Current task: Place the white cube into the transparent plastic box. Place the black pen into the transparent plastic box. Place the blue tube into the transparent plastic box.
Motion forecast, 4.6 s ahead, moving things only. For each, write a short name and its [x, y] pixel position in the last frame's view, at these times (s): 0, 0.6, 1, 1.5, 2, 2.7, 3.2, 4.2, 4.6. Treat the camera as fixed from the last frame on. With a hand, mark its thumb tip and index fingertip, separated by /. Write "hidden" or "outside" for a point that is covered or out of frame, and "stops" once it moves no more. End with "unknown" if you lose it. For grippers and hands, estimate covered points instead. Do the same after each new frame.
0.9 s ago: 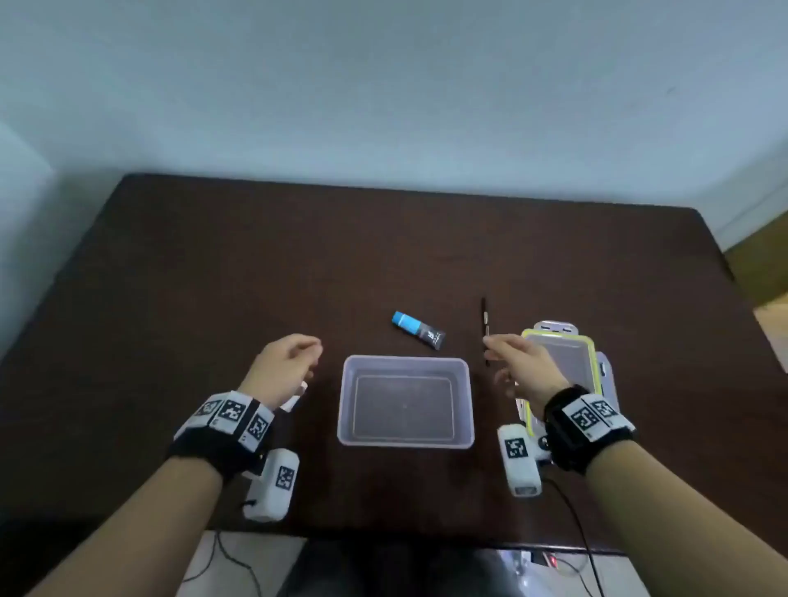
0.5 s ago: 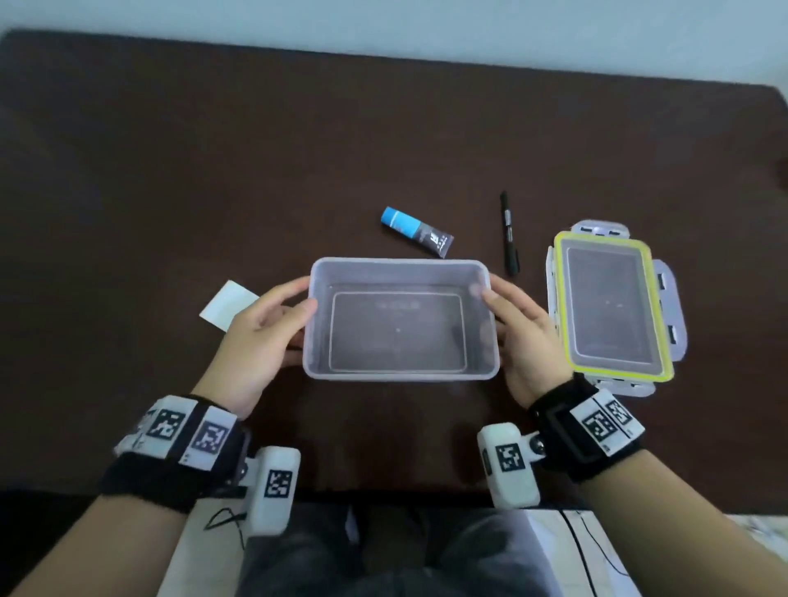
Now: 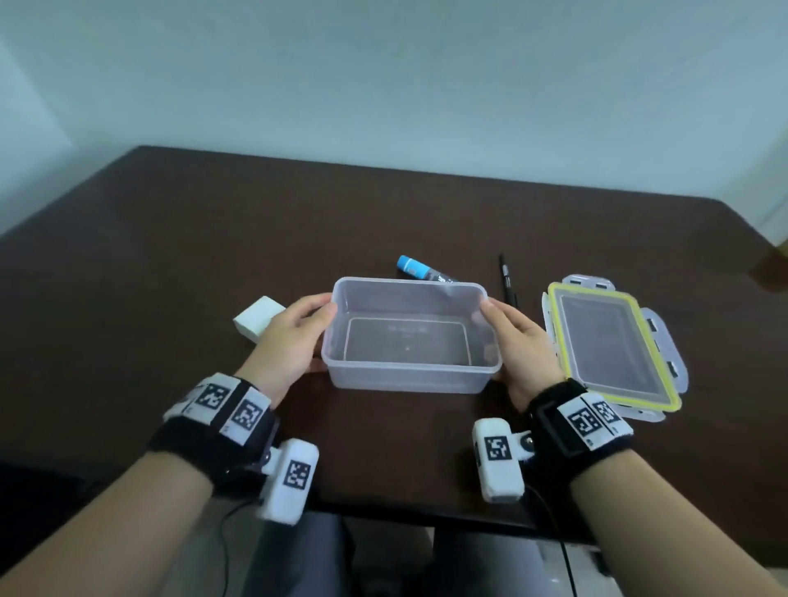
white cube: [259, 318] [272, 318] [292, 285] [379, 343] stops
black pen: [507, 283] [507, 283] [507, 283] [507, 283] [507, 283] [506, 283] [418, 235] [402, 316] [402, 316]
left hand: [333, 302]/[343, 295] [283, 299]/[279, 282] [305, 298]/[300, 243] [369, 355]/[398, 338] [382, 309]/[402, 282] [338, 303]/[334, 301] [334, 292]/[332, 285] [330, 297]/[328, 277] [331, 298]/[343, 280]
right hand: [477, 302]/[472, 301] [476, 302]/[467, 302] [476, 303]/[463, 305] [479, 309]/[469, 302] [483, 311]/[472, 307] [499, 289]/[511, 290] [436, 249]/[437, 253] [462, 258]/[467, 254] [451, 276]/[450, 280]

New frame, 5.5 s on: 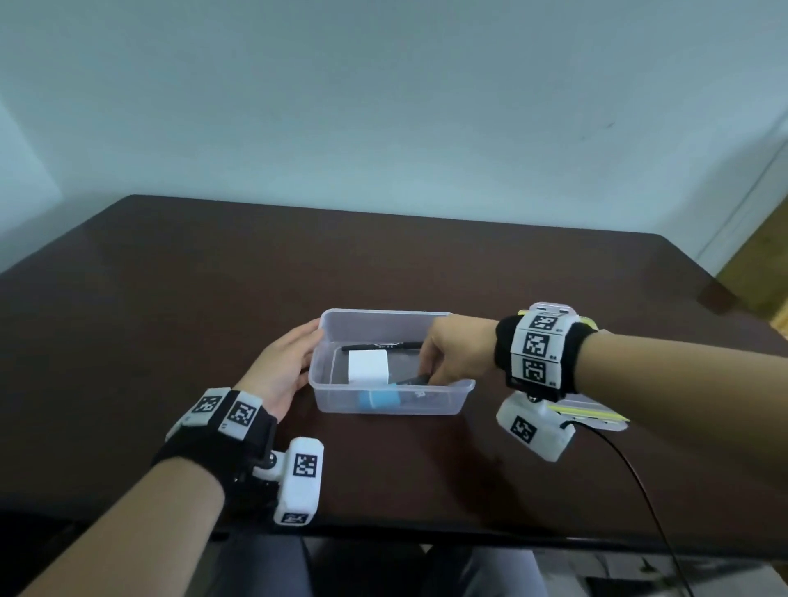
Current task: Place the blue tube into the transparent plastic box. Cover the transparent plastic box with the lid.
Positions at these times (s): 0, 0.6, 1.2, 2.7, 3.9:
clear lid with yellow rim: [584, 388] [583, 376] [570, 297] [394, 351] [396, 344]
left hand: [326, 326]/[336, 317] [325, 331]/[333, 334] [328, 318]/[323, 304] [318, 338]/[317, 335] [328, 331]/[329, 344]
right hand: [428, 383]/[420, 378] [537, 396]/[549, 379] [577, 277]/[574, 289] [459, 333]/[459, 317] [461, 329]/[458, 346]

